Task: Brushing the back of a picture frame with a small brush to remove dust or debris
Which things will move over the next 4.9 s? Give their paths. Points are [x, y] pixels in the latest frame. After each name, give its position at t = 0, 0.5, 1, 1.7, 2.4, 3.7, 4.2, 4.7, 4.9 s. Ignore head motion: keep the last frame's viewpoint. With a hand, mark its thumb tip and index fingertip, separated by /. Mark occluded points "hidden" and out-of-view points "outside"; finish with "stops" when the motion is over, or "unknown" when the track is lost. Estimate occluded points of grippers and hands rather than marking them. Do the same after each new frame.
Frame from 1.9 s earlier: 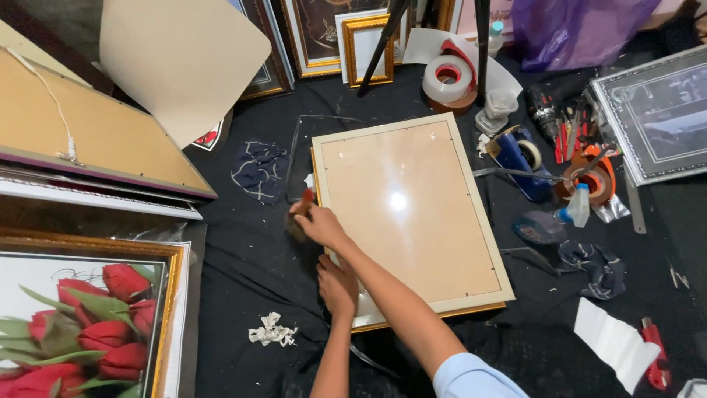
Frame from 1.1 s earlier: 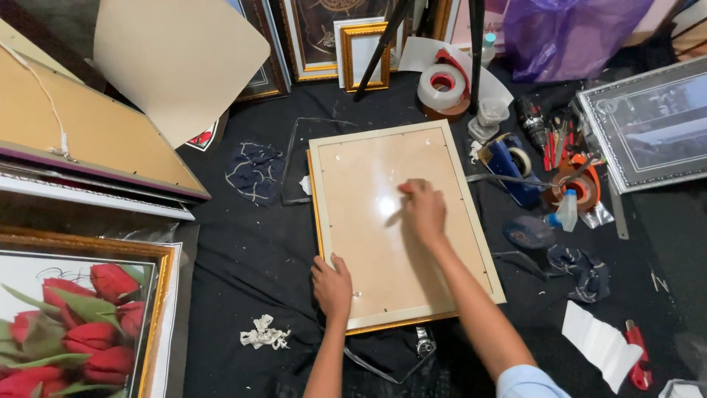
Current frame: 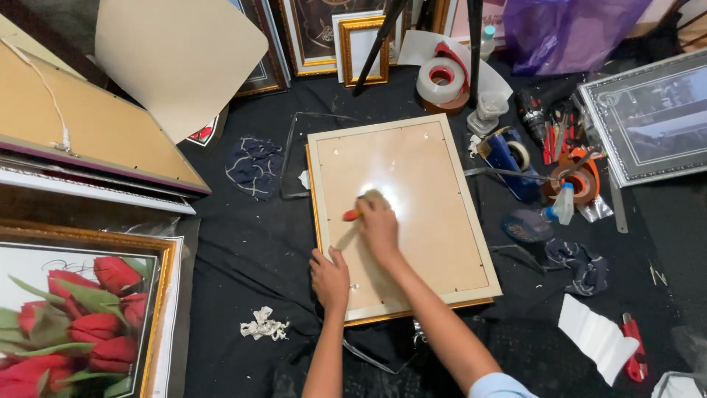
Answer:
small paintbrush with red-tipped wooden handle: [362, 207] [414, 195] [367, 219] [480, 204] [430, 216] [489, 232] [346, 266] [525, 247] [438, 261]
left hand: [331, 250]/[321, 254] [330, 249]/[320, 254] [332, 250]/[321, 253] [330, 249]/[321, 253] [323, 252]/[322, 258] [337, 228]/[331, 222] [309, 222]/[300, 219] [324, 224]/[316, 221] [315, 219]/[307, 215]
right hand: [362, 217]/[355, 203] [406, 195]/[408, 193] [363, 227]/[360, 213] [477, 206]/[478, 204] [421, 208]/[425, 211] [484, 238]/[487, 237] [338, 268]/[337, 266] [516, 253]/[515, 245] [440, 279]/[431, 258]

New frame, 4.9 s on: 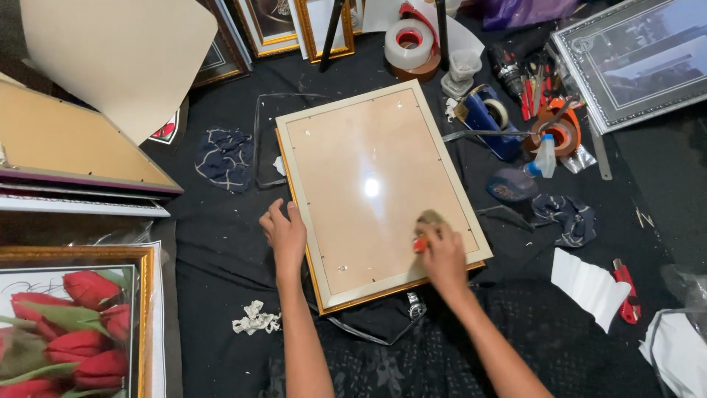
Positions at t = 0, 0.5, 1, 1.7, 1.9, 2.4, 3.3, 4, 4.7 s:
small paintbrush with red-tipped wooden handle: [424, 232] [358, 251] [475, 237] [430, 260] [529, 240] [360, 288] [429, 229] [456, 215] [424, 213]
left hand: [290, 205]/[283, 202] [268, 208]/[267, 207] [278, 207]/[276, 207] [279, 206]/[278, 206] [283, 207]/[281, 206] [280, 205]/[279, 205] [296, 206]/[293, 207] [312, 209]/[300, 210] [344, 233]/[316, 209]
right hand: [428, 250]/[417, 230] [349, 250]/[349, 250] [474, 253]/[468, 239] [424, 262]/[419, 258] [518, 243]/[521, 245] [357, 302]/[348, 289] [420, 234]/[416, 235] [449, 211]/[450, 202] [416, 214]/[415, 204]

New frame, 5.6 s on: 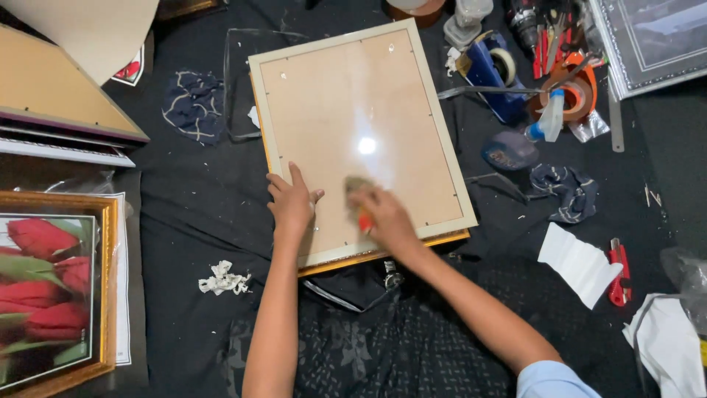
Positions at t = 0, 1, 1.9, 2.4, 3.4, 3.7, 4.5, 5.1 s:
small paintbrush with red-tipped wooden handle: [359, 203] [341, 221] [388, 185] [395, 171] [440, 193] [326, 242] [339, 234] [494, 153]
left hand: [322, 191]/[290, 167] [321, 191]/[290, 167] [320, 203]/[297, 186] [461, 346]/[429, 330] [317, 208]/[281, 180] [321, 206]/[282, 178] [320, 203]/[287, 172] [316, 203]/[291, 171]
right hand: [364, 219]/[350, 200] [329, 230]/[328, 227] [377, 180]/[378, 183] [387, 166]/[387, 164] [436, 196]/[427, 184] [330, 257]/[317, 244] [332, 243]/[327, 239] [482, 148]/[480, 143]

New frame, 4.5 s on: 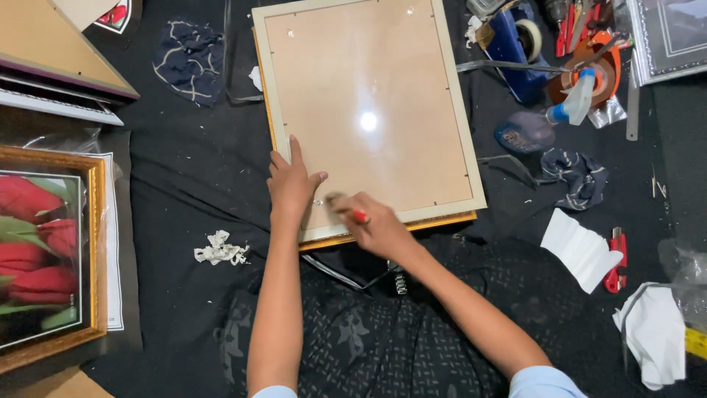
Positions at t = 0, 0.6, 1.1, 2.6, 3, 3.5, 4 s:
small paintbrush with red-tipped wooden handle: [347, 209] [514, 132] [333, 219] [387, 167] [401, 157] [391, 163] [435, 140]
left hand: [326, 175]/[292, 140] [322, 175]/[296, 140] [303, 167]/[282, 134] [300, 166]/[277, 142] stops
right hand: [339, 218]/[334, 213] [501, 126]/[500, 120] [328, 225]/[318, 221] [388, 170]/[372, 162] [384, 152]/[388, 154] [394, 169]/[380, 157] [424, 139]/[420, 129]

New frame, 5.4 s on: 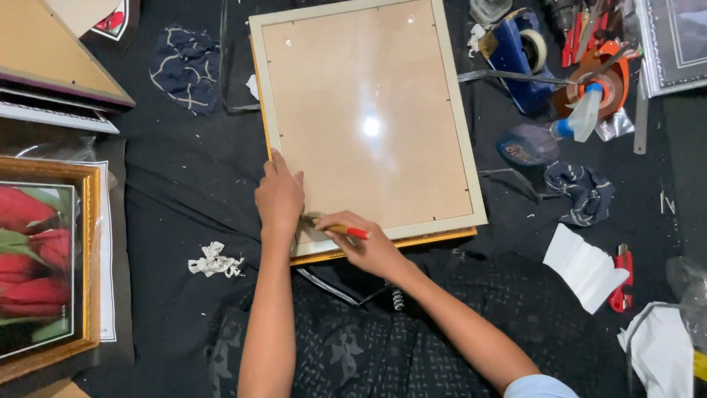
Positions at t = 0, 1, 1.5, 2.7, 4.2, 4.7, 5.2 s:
small paintbrush with red-tipped wooden handle: [333, 227] [420, 161] [348, 208] [464, 149] [457, 152] [445, 154] [348, 205]
right hand: [324, 235]/[314, 230] [404, 156]/[407, 156] [341, 216]/[332, 211] [459, 151]/[455, 141] [445, 146]/[452, 136] [430, 151]/[437, 139] [338, 213]/[333, 201]

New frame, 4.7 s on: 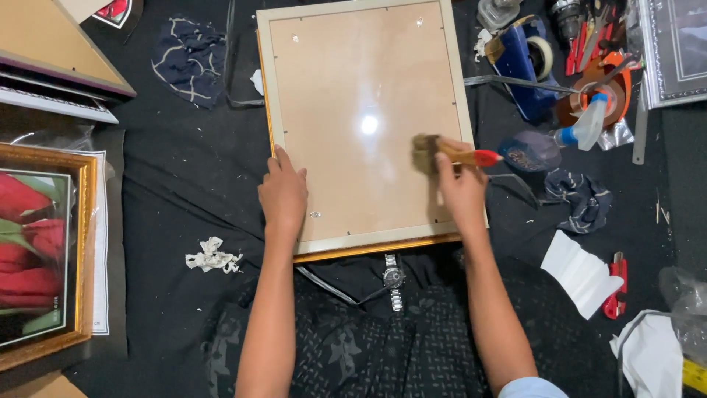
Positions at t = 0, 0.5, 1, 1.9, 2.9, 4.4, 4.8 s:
small paintbrush with red-tipped wooden handle: [451, 156] [353, 203] [495, 149] [469, 152] [398, 185] [502, 151] [341, 245]
right hand: [437, 152]/[444, 141] [343, 211]/[338, 199] [484, 146]/[490, 135] [464, 157]/[456, 149] [399, 195]/[389, 185] [491, 148]/[487, 141] [348, 264]/[335, 247]

